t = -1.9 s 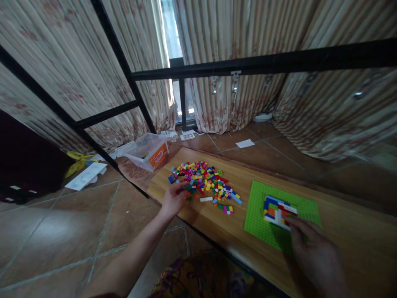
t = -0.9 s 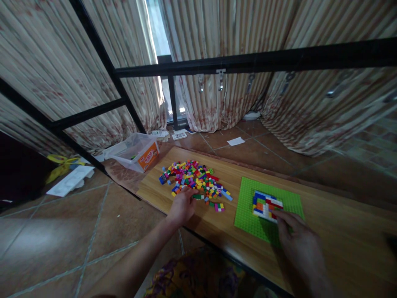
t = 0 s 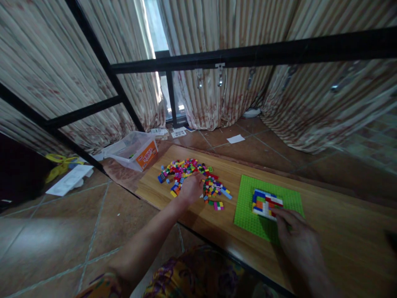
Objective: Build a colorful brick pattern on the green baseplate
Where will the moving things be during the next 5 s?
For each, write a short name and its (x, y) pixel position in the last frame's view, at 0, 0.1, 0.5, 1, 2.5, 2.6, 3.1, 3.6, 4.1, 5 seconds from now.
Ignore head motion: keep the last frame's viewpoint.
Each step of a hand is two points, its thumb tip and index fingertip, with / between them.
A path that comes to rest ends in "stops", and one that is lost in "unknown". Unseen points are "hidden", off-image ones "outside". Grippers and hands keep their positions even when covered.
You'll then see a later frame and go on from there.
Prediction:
small yellow brick: hidden (204, 182) (240, 193) hidden (255, 197) stops
left hand: (201, 182)/(206, 183) (202, 183)/(207, 182) (237, 195)/(242, 194) (252, 196)/(252, 196) (252, 193)/(254, 200) (254, 194)/(254, 200) (255, 196)/(254, 199) (247, 196)/(249, 201) (192, 194)/(197, 191) (183, 186)/(189, 188)

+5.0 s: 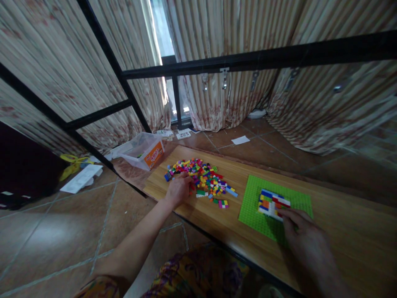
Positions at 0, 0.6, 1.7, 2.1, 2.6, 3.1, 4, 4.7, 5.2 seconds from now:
small pink brick: hidden hidden hidden (254, 195) (269, 198) (270, 198) hidden hidden hidden
left hand: (189, 184)/(195, 186) (201, 181)/(204, 181) (198, 179)/(200, 179) (245, 199)/(248, 198) (258, 201)/(261, 201) (259, 201)/(263, 202) (260, 201)/(261, 200) (262, 203)/(262, 200) (266, 205)/(260, 197)

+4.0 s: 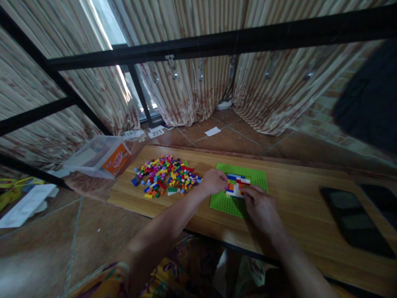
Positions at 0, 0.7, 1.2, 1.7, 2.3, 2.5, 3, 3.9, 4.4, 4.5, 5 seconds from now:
green baseplate with brick pattern: (239, 190) (239, 190) (239, 190) (239, 190) (239, 190) (239, 190) (235, 201) (210, 197) (218, 200) (223, 200) (222, 196)
right hand: (246, 194)/(238, 193) (247, 193)/(238, 192) (246, 193)/(239, 193) (246, 193)/(238, 193) (254, 189)/(257, 180) (241, 184)/(243, 175) (232, 198)/(234, 187) (207, 192)/(210, 182) (215, 196)/(219, 185) (220, 197)/(223, 186) (215, 193)/(219, 184)

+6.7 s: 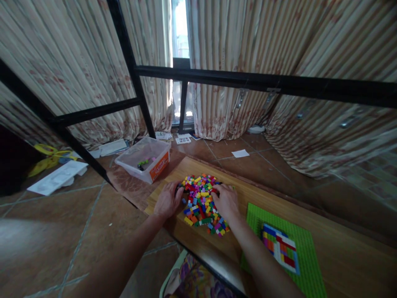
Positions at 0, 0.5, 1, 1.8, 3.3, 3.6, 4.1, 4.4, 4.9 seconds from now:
long red brick: (226, 201) (221, 202) (223, 215) (231, 212) hidden hidden hidden hidden hidden
small orange brick: hidden (219, 208) (218, 216) (218, 219) hidden hidden hidden hidden hidden
left hand: (183, 189)/(183, 184) (194, 196)/(192, 186) (225, 221)/(226, 217) (221, 222)/(220, 216) (203, 195)/(208, 192) (203, 193)/(207, 186) (204, 196)/(209, 194) (200, 201)/(207, 195) (207, 203)/(213, 198)
right hand: (214, 192)/(212, 189) (226, 206)/(223, 199) (225, 220)/(223, 210) (233, 216)/(228, 210) (216, 187)/(208, 182) (214, 187)/(210, 184) (218, 195)/(212, 193) (213, 202)/(209, 193) (216, 203)/(210, 192)

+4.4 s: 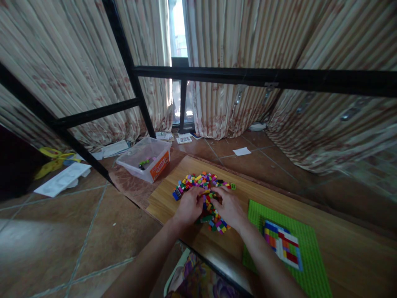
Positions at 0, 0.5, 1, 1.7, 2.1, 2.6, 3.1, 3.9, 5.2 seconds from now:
small lime green brick: (210, 195) (211, 196) (212, 197) (208, 199) (206, 199) (208, 193) (207, 195) (258, 227) hidden
left hand: (201, 198)/(207, 193) (208, 201)/(214, 195) (214, 203)/(216, 198) (213, 195)/(212, 201) (215, 198)/(214, 207) (211, 196)/(214, 193) (210, 200)/(212, 192) (260, 234)/(263, 226) (268, 238)/(267, 231)
right hand: (214, 199)/(210, 190) (217, 201)/(211, 190) (216, 198)/(212, 196) (215, 198)/(213, 196) (218, 200)/(216, 199) (229, 191)/(224, 188) (235, 193)/(233, 187) (280, 224)/(272, 220) (271, 218)/(266, 221)

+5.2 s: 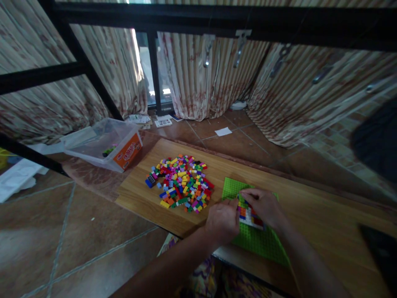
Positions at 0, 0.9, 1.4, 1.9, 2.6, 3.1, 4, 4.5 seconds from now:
small lime green brick: hidden hidden hidden (226, 210) (233, 242) (234, 235) hidden hidden
small red brick: hidden hidden hidden hidden (229, 238) (221, 233) (232, 224) (253, 202)
left hand: (239, 211)/(239, 204) (239, 214)/(239, 202) (239, 217)/(239, 207) (232, 224)/(233, 201) (239, 252)/(236, 247) (229, 238)/(224, 237) (235, 228)/(231, 234) (235, 198)/(238, 195)
right hand: (242, 193)/(238, 195) (243, 194)/(240, 196) (242, 193)/(237, 196) (254, 202)/(246, 195) (231, 251)/(225, 234) (233, 241)/(229, 226) (232, 232)/(227, 219) (257, 205)/(252, 199)

